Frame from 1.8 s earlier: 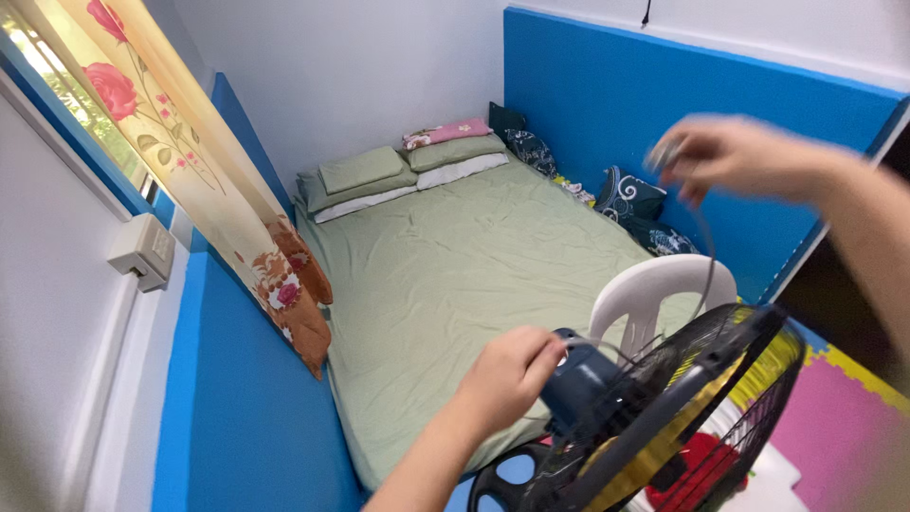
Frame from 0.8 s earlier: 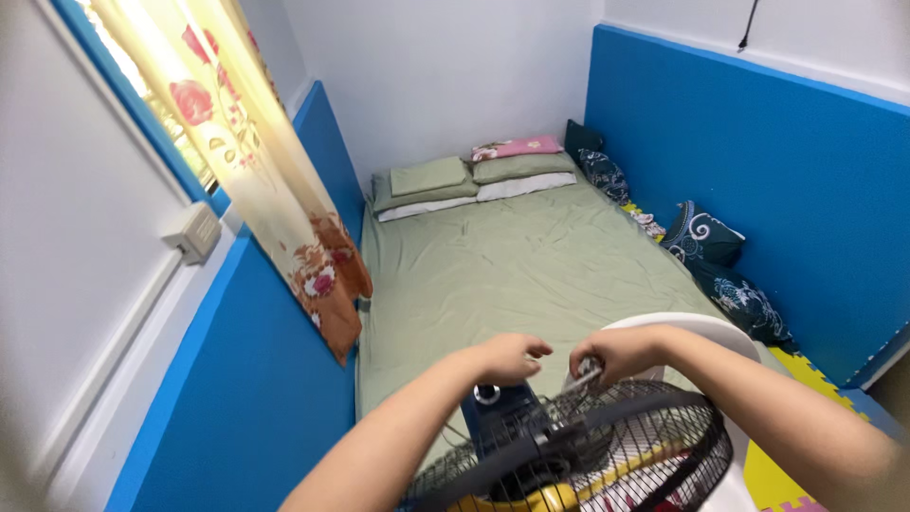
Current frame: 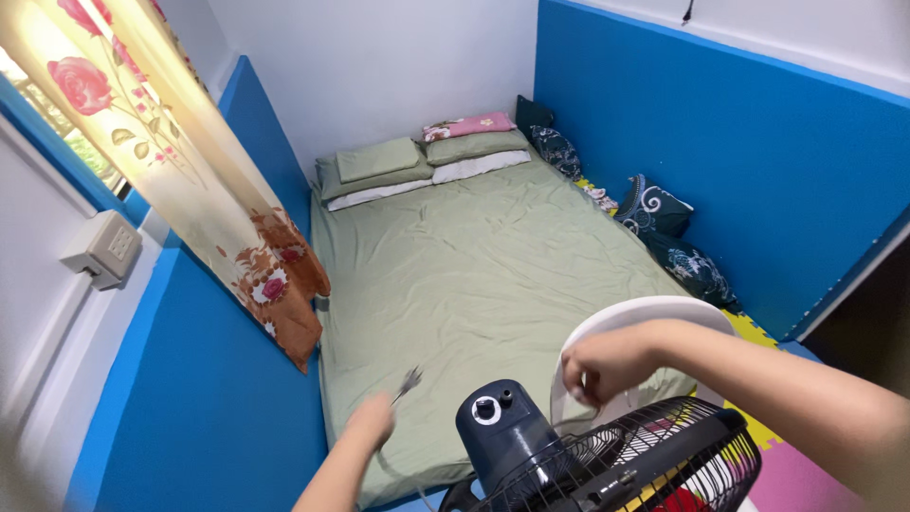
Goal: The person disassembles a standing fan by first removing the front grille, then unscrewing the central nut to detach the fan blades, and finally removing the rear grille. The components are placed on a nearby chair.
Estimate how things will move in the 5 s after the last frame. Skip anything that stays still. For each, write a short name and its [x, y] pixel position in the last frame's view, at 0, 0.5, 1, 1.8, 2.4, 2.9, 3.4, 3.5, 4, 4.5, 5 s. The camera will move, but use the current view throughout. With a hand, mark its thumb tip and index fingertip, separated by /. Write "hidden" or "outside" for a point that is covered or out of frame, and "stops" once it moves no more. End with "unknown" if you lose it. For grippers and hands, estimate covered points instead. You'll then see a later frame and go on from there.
black standing fan with yellow blades: [583, 469] [583, 469] [583, 469] [583, 469] [583, 469] [583, 469] [583, 469] [583, 469] [583, 469] [583, 469] [515, 465]
grey fan power cord with plug: [394, 401] [387, 389] [635, 340] hidden hidden hidden hidden hidden [485, 412] stops
small black-handled screwdriver: hidden hidden hidden hidden [647, 478] [647, 478] [655, 479] [669, 474] [783, 489] [736, 476] [556, 412]
left hand: [387, 407]/[387, 406] [360, 423]/[355, 435] [624, 313]/[607, 304] [678, 492]/[682, 442] outside outside outside outside outside outside [492, 506]/[446, 411]
right hand: [600, 409]/[592, 407] [559, 405]/[521, 379] [632, 354]/[626, 367] [735, 489]/[727, 494] outside outside [660, 506]/[648, 493] [672, 499]/[657, 476] [766, 496]/[784, 457] [729, 470]/[752, 411] [557, 416]/[545, 383]

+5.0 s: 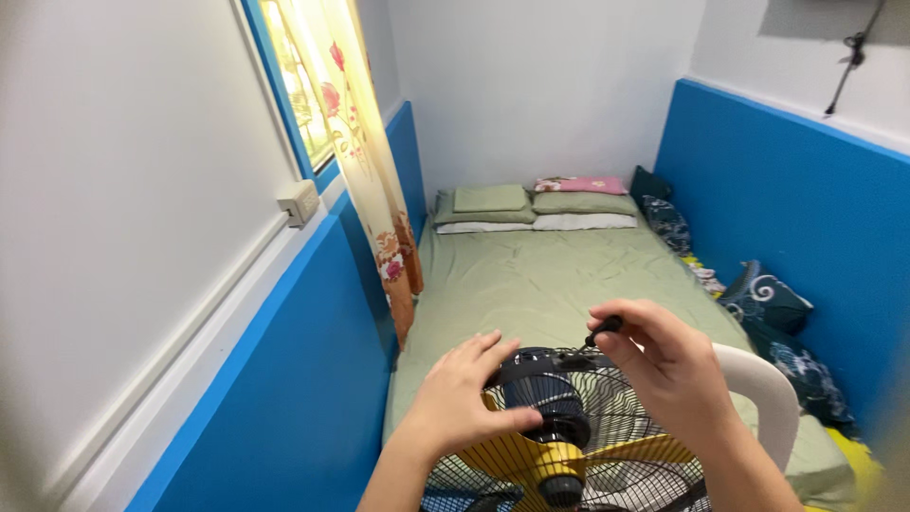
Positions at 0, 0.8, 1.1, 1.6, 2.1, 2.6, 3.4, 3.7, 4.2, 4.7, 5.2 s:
black standing fan with yellow blades: [555, 434] [582, 439] [526, 444] [586, 493] [568, 452] [540, 480] [585, 445] [579, 439] [571, 441] [573, 436] [573, 429]
small black-handled screwdriver: [601, 331] [713, 406] [630, 365] [539, 364] [561, 362] [558, 388] [686, 351] [668, 386] [652, 394] stops
left hand: [533, 418]/[511, 340] [588, 455]/[540, 367] [484, 396]/[520, 368] [529, 472]/[547, 462] [546, 468]/[559, 445] [479, 483]/[476, 463] [426, 460]/[409, 441] [494, 339]/[495, 318] [584, 315]/[596, 323] stops
right hand: [602, 342]/[597, 315] [736, 417]/[752, 412] [639, 388]/[666, 391] [545, 387]/[569, 377] [585, 409]/[611, 395] [587, 386]/[580, 369] [710, 374]/[710, 373] [665, 401]/[675, 382] [642, 399]/[653, 381] stops

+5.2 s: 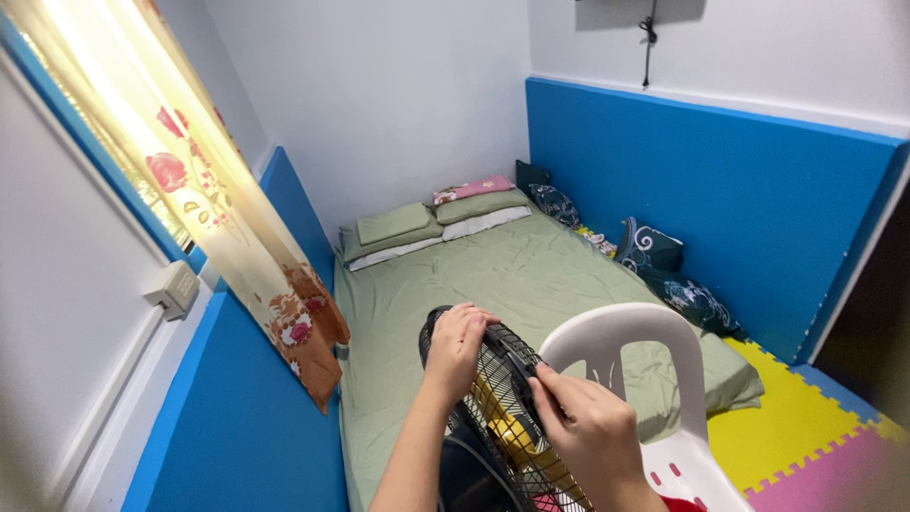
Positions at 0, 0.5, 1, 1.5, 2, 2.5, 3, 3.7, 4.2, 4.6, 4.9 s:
small black-handled screwdriver: [532, 377] [524, 368] [518, 362] [519, 358] [521, 355] [523, 349] [516, 344] [518, 344] [507, 351] [502, 345] [494, 344]
right hand: [535, 386]/[542, 369] [531, 384]/[536, 370] [521, 375]/[539, 385] [524, 365]/[543, 375] [523, 359]/[545, 373] [533, 360]/[542, 356] [535, 359]/[529, 349] [527, 350]/[533, 346] [517, 361]/[520, 354] [510, 352]/[517, 349] [522, 367]/[504, 337]

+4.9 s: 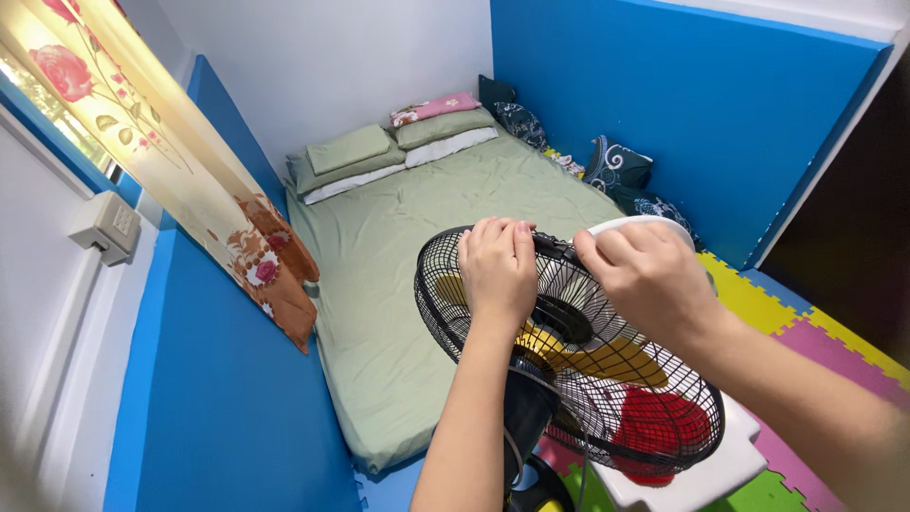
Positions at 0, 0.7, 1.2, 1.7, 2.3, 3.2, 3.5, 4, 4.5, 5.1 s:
right hand: [604, 270]/[584, 239] [590, 261]/[591, 256] [583, 268]/[590, 251] [607, 259]/[593, 239] [587, 244]/[589, 244] [579, 252]/[587, 248] [603, 256]/[593, 246] [608, 258]/[583, 238] [610, 249]/[579, 237] [606, 257]/[598, 247]

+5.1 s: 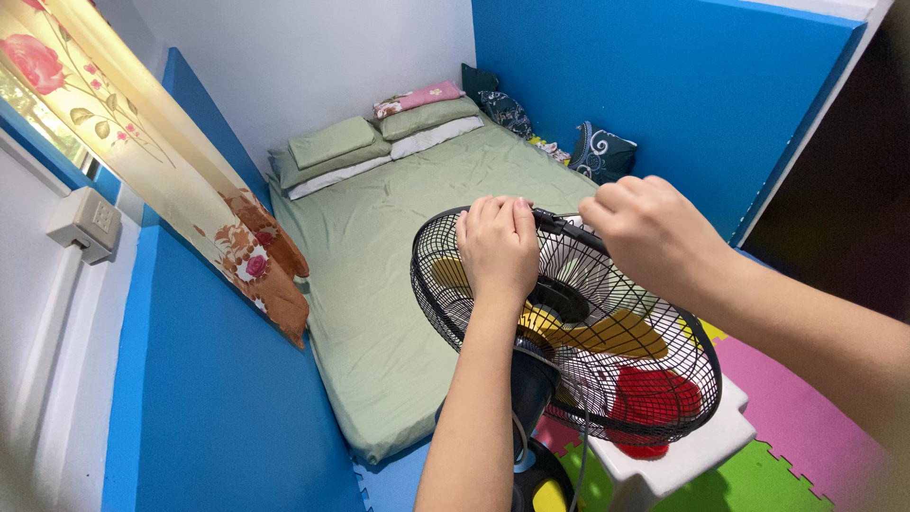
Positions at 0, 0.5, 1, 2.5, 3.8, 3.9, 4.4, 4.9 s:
black standing fan with yellow blades: [552, 330] [552, 332] [554, 332] [556, 334] [554, 334] [554, 334] [566, 330] [586, 317]
small black-handled screwdriver: [576, 216] [580, 216] [596, 236] [597, 239] [592, 239] [594, 239] [596, 244] [600, 231]
left hand: [521, 204]/[525, 209] [527, 206]/[532, 211] [529, 200]/[533, 209] [528, 200]/[535, 212] [528, 200]/[537, 210] [526, 201]/[535, 211] [528, 201]/[537, 209] [535, 195]/[544, 203]
right hand: [603, 230]/[594, 221] [609, 228]/[594, 205] [601, 243]/[594, 233] [606, 244]/[589, 236] [607, 247]/[586, 243] [607, 247]/[586, 247] [608, 250]/[589, 243] [620, 239]/[599, 228]

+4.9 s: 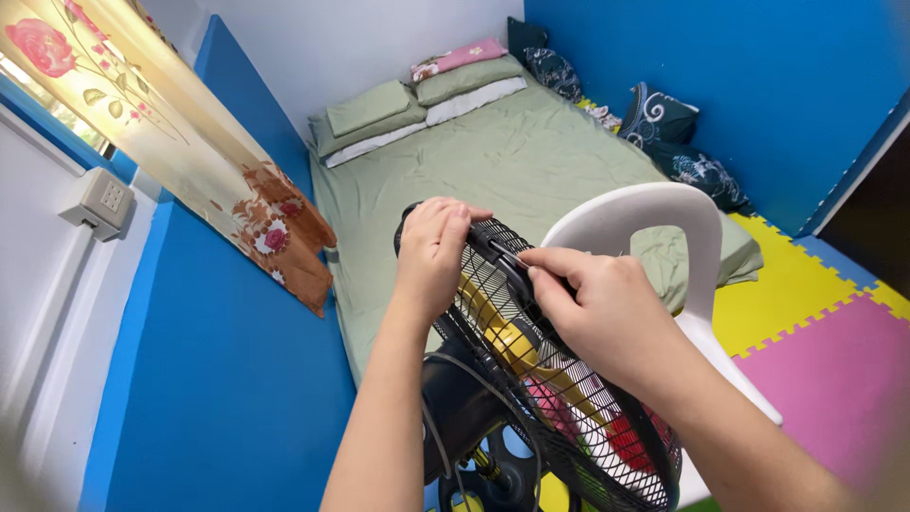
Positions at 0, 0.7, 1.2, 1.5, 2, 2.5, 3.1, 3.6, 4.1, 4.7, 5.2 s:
black standing fan with yellow blades: [512, 356] [512, 355] [496, 356] [492, 357] [483, 353] stops
small black-handled screwdriver: [522, 263] [521, 264] [520, 261] [495, 246] [489, 243] [483, 236] [511, 233] [516, 223] [492, 232] [517, 225] [519, 227]
left hand: [460, 212]/[482, 218] [461, 210]/[483, 217] [457, 213]/[479, 218] [452, 214]/[474, 219] [447, 213]/[465, 216] [443, 209]/[457, 211] [445, 207]/[459, 207] [446, 206]/[459, 209] [453, 205]/[466, 206] stops
right hand: [540, 277]/[526, 258] [533, 273]/[522, 261] [512, 264]/[513, 254] [511, 265]/[502, 249] [487, 247]/[495, 234] [512, 236]/[481, 221] [504, 237]/[518, 233] [506, 225]/[522, 213] [511, 236]/[508, 232] [512, 229]/[525, 220] [504, 225]/[508, 210]

